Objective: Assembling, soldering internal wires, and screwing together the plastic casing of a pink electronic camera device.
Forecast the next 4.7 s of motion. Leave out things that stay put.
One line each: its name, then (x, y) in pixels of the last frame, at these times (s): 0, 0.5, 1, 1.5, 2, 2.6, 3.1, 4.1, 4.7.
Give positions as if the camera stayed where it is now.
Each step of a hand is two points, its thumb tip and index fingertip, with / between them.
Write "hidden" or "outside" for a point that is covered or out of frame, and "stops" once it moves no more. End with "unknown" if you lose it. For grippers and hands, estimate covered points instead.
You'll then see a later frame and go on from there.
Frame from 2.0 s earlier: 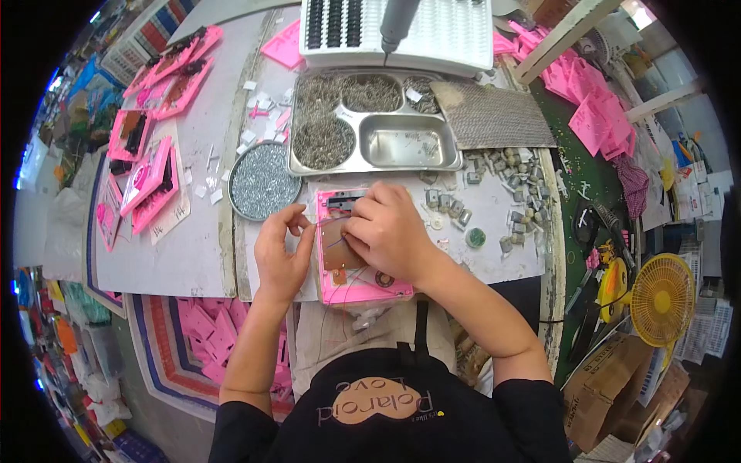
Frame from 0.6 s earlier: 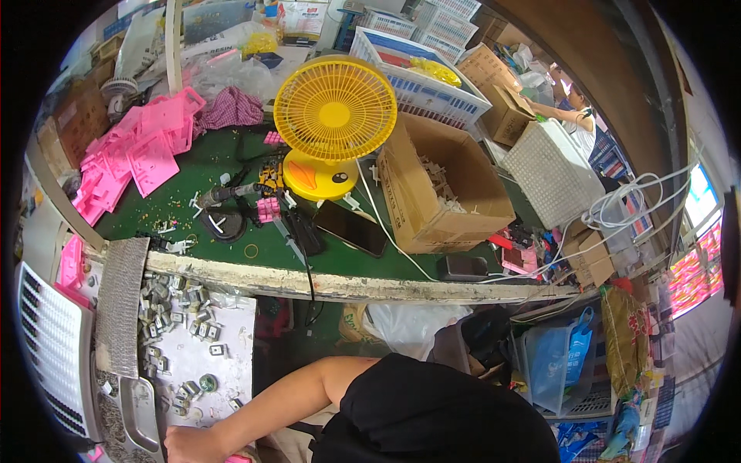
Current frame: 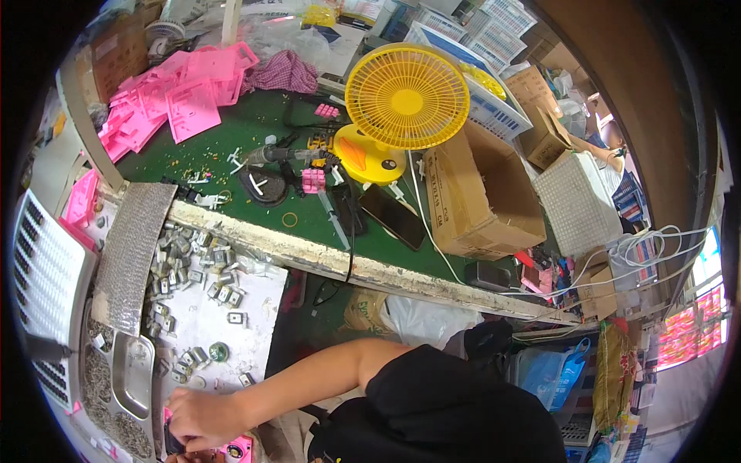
black soldering iron: (306, 154) (306, 154) (320, 183) (302, 263) (294, 250) (296, 257) (283, 280) (231, 386) (263, 379)
left hand: (179, 456)/(178, 451) (177, 457)/(178, 455) (180, 460)/outside (173, 426)/(174, 428) (172, 381)/(172, 382) (175, 392)/(175, 389) (204, 455)/(202, 455) (206, 436)/(200, 439) (211, 433)/(203, 435)
right hand: (193, 448)/(193, 442) (290, 199)/(303, 174) (339, 182)/(331, 172) (294, 263)/(304, 250) (291, 254)/(293, 226) (298, 259)/(288, 235) (273, 322)/(251, 284) (232, 429)/(199, 416) (242, 407)/(225, 401)

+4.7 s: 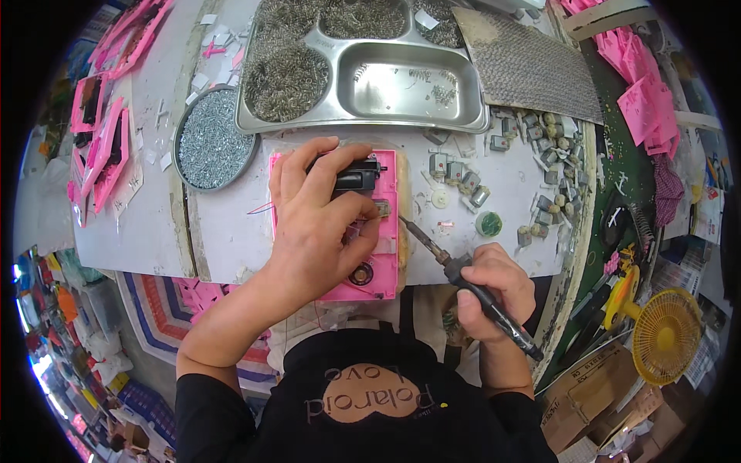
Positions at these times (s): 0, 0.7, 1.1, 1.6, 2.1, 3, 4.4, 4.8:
black soldering iron: (472, 287) (462, 288) (459, 288) (458, 290) (470, 288) (476, 286) (460, 272) (476, 268)
right hand: (455, 288)/(468, 271) (446, 288)/(456, 273) (444, 287)/(453, 271) (442, 285)/(452, 270) (452, 284)/(465, 267) (460, 283)/(472, 267) (444, 273)/(453, 256) (463, 273)/(475, 254)

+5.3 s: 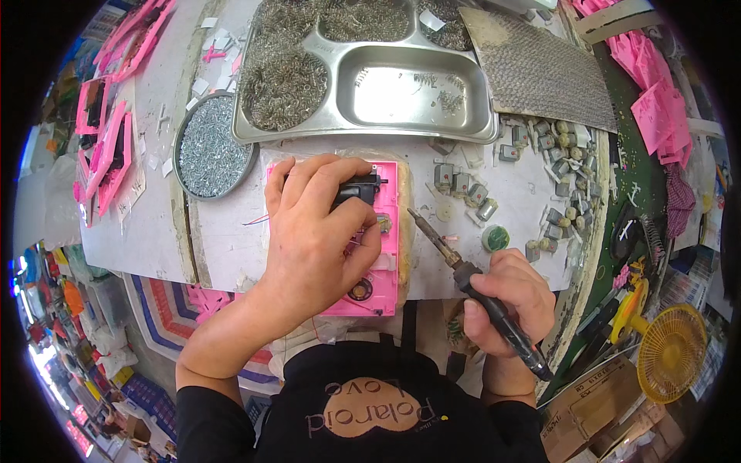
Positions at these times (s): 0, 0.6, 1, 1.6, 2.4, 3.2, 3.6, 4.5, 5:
black soldering iron: (480, 292) (487, 290) (486, 250) (368, 173) (354, 186) (449, 271) (417, 288) stops
left hand: (361, 228)/(359, 222) (293, 225)/(279, 200) (310, 213)/(308, 201) (325, 210)/(327, 206) (317, 214)/(317, 210) (326, 221)/(316, 217) stops
right hand: (465, 300)/(478, 277) (473, 295)/(490, 272) (454, 282)/(482, 230) (337, 203)/(326, 132) (339, 207)/(314, 153) (433, 288)/(453, 259) (407, 292)/(404, 271) (413, 280)/(397, 278) (412, 284)/(400, 278)

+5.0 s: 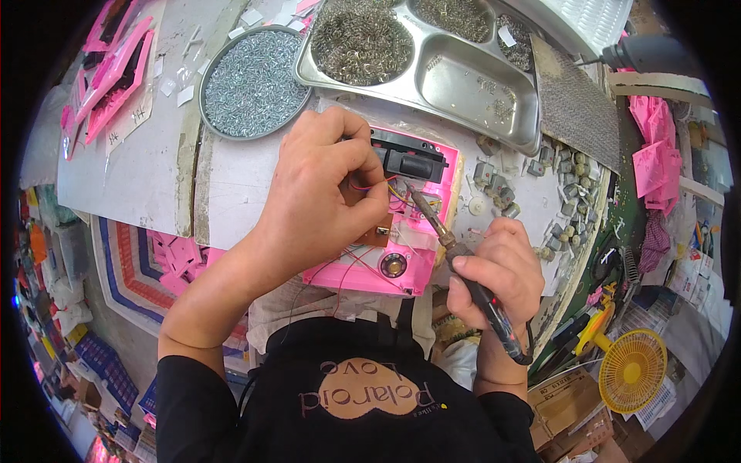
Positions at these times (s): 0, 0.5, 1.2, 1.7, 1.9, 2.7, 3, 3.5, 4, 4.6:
black soldering iron: (467, 271) (473, 263) (470, 258) (485, 273) (501, 277) (515, 276) (516, 280) (523, 291) (418, 255) (504, 289)
right hand: (452, 267)/(457, 258) (454, 256)/(460, 242) (449, 250)/(458, 235) (465, 274)/(482, 254) (485, 284)/(502, 264) (500, 284)/(521, 264) (503, 283)/(522, 266) (517, 307)/(533, 283) (394, 283)/(394, 263) (483, 307)/(502, 278)

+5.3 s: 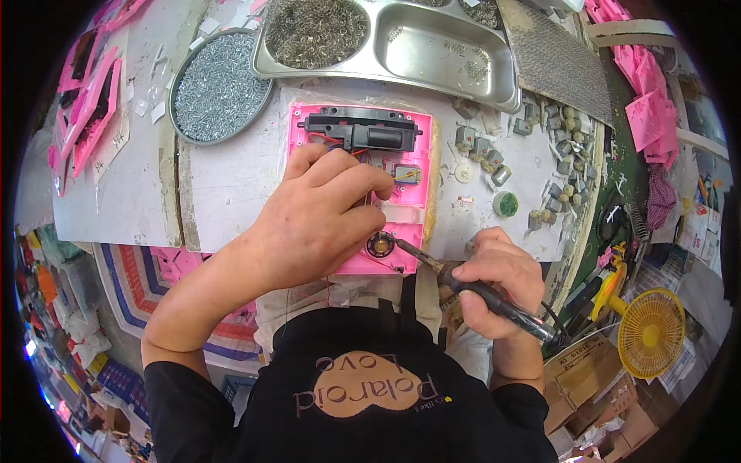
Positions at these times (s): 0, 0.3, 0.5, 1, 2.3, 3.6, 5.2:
black soldering iron: (472, 286) (468, 285) (472, 283) (490, 286) (501, 288) (476, 294) (637, 271)
right hand: (461, 292)/(460, 272) (456, 290)/(453, 272) (459, 286)/(456, 265) (480, 292)/(485, 268) (490, 293)/(496, 272) (458, 292)/(458, 275) (643, 259)/(642, 254)

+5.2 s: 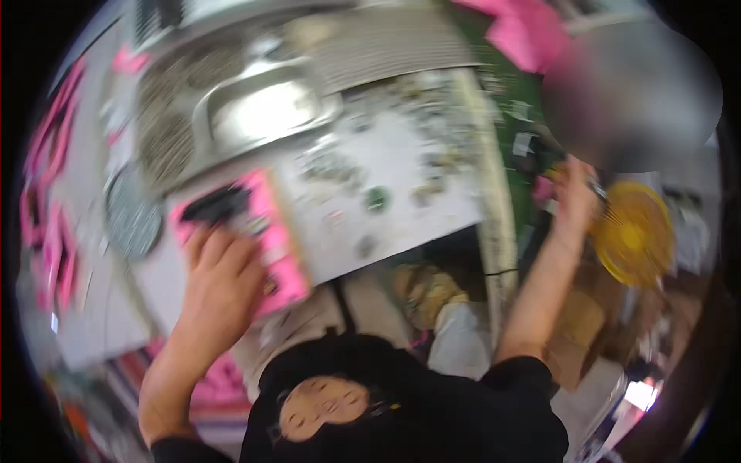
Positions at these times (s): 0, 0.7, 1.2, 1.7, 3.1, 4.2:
pink plastic casing cover: (527, 37) (527, 37) (527, 37) (527, 37) (534, 36) (466, 162)
left hand: (259, 283)/(256, 276) (230, 287)/(229, 275) (251, 313)/(235, 305) (256, 290)/(255, 267) (244, 254)/(252, 236) (251, 202)/(256, 178)
right hand: (582, 167)/(582, 162) (272, 280)/(276, 272) (279, 288)/(287, 280) (282, 267)/(292, 257) (496, 32)/(509, 32) (547, 228)/(557, 181)

